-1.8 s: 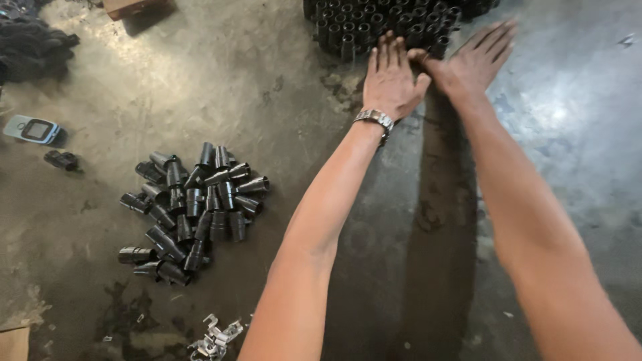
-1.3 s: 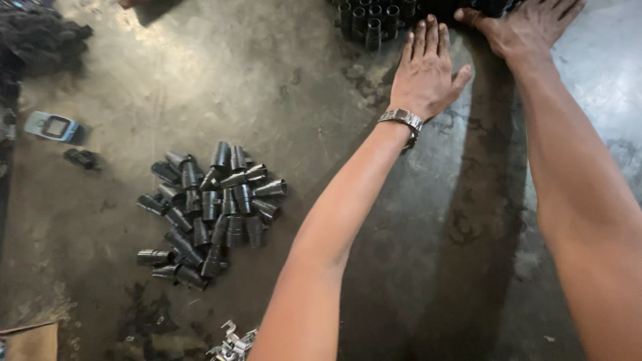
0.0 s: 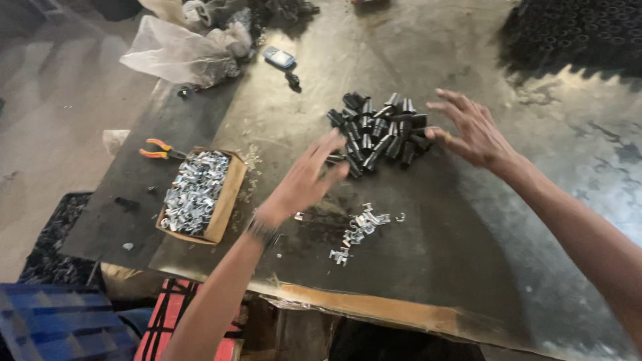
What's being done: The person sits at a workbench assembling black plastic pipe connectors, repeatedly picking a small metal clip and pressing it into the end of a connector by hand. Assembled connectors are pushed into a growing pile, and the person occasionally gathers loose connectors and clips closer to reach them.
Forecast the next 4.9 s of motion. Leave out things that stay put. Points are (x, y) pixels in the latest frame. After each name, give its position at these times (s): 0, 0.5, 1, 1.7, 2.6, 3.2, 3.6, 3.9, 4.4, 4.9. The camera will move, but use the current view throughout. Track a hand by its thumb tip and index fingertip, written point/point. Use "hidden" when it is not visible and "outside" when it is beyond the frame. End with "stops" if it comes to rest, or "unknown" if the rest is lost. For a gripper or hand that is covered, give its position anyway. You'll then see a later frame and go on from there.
heap of loose black connectors: (379, 132) (388, 146) (392, 155) stops
black plastic pipe connector: hidden hidden hidden (521, 219) (493, 255) (459, 261) (442, 270) (430, 267) (483, 243) (492, 233)
small metal clip: hidden hidden hidden (379, 287) (417, 290) (417, 290) (430, 301) (423, 300) hidden hidden
left hand: (347, 169)/(344, 139) (384, 139)/(378, 109) (397, 229)/(397, 211) (378, 292)/(387, 282) (415, 294)/(417, 281) (420, 300)/(418, 281) (430, 310)/(426, 292) (429, 309)/(421, 292) (382, 259)/(375, 237) (389, 239)/(389, 234)
right hand: (431, 135)/(430, 106) (385, 146)/(382, 110) (433, 208)/(427, 175) (502, 247)/(517, 229) (474, 295)/(479, 280) (447, 305)/(446, 284) (436, 317)/(438, 286) (431, 311)/(436, 283) (478, 276)/(496, 260) (468, 245)/(497, 225)

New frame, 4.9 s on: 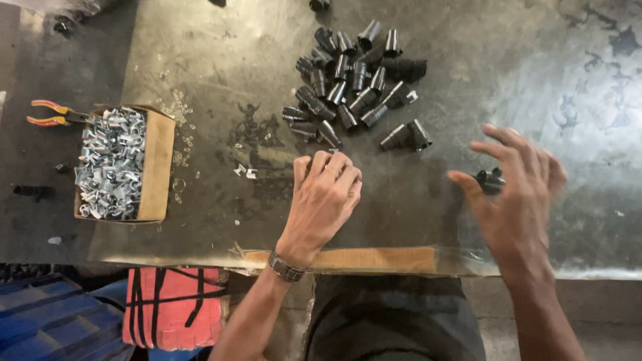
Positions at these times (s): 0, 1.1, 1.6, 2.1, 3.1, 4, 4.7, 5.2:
black plastic pipe connector: (490, 180) (490, 180) (490, 180) (490, 180) (538, 198) (491, 202) stops
black plastic pipe connector: (419, 134) (429, 233) (419, 249) (420, 248) (577, 198) stops
black plastic pipe connector: (395, 137) (395, 137) (395, 137) (395, 137) (395, 137) (395, 137) (389, 171) (394, 189)
small metal clip: hidden (378, 237) (409, 252) (418, 248) hidden hidden hidden hidden
left hand: (359, 185)/(358, 180) (382, 247)/(380, 229) (413, 262)/(405, 243) (421, 262)/(415, 235) (500, 205)/(521, 190) (485, 229)/(495, 175) (343, 189)/(346, 180) (350, 208)/(350, 187)
right hand: (445, 180)/(477, 152) (422, 248)/(420, 223) (414, 260)/(417, 232) (412, 260)/(421, 233) (543, 206)/(587, 192) (564, 241)/(603, 239) (398, 187)/(402, 160) (398, 205)/(403, 182)

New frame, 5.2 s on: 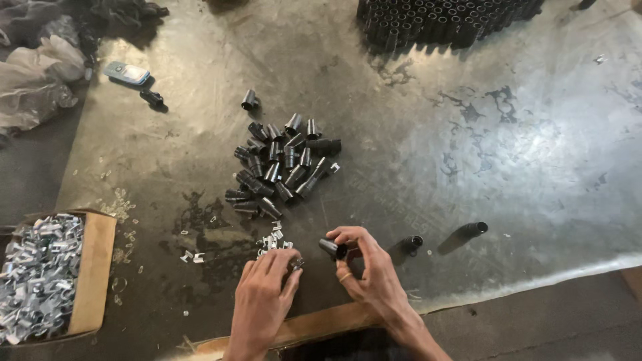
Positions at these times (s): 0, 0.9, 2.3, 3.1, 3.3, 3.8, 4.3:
black plastic pipe connector: (333, 248) (334, 260) (337, 277) (339, 299) (340, 300) (341, 296) (340, 280)
small metal clip: (296, 264) (289, 272) (281, 270) (323, 297) (330, 300) hidden hidden
left hand: (299, 273)/(295, 254) (301, 272)/(293, 261) (284, 274)/(282, 258) (325, 309)/(320, 300) (330, 312)/(326, 304) (336, 309)/(334, 292) (352, 284)/(345, 264)
right hand: (341, 262)/(341, 240) (335, 272)/(328, 251) (338, 284)/(325, 269) (334, 313)/(334, 282) (338, 315)/(335, 285) (340, 310)/(340, 283) (355, 309)/(371, 264)

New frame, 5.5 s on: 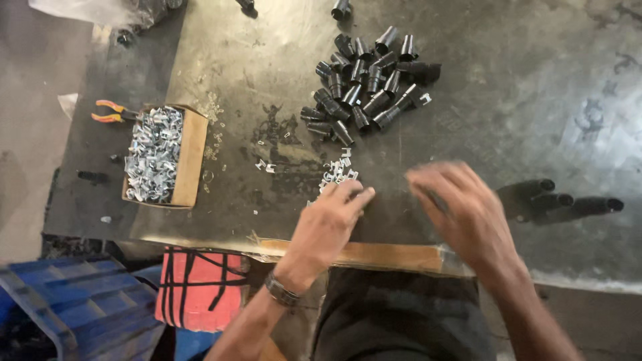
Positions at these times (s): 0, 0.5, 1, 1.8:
black plastic pipe connector: (387, 117) (390, 120) (402, 172) (426, 242)
left hand: (358, 215)/(371, 193) (362, 243)/(365, 230) (370, 244)/(371, 230) (380, 251)/(373, 243)
right hand: (417, 194)/(416, 178) (390, 149)/(389, 123) (394, 184)/(403, 160) (416, 253)/(418, 234)

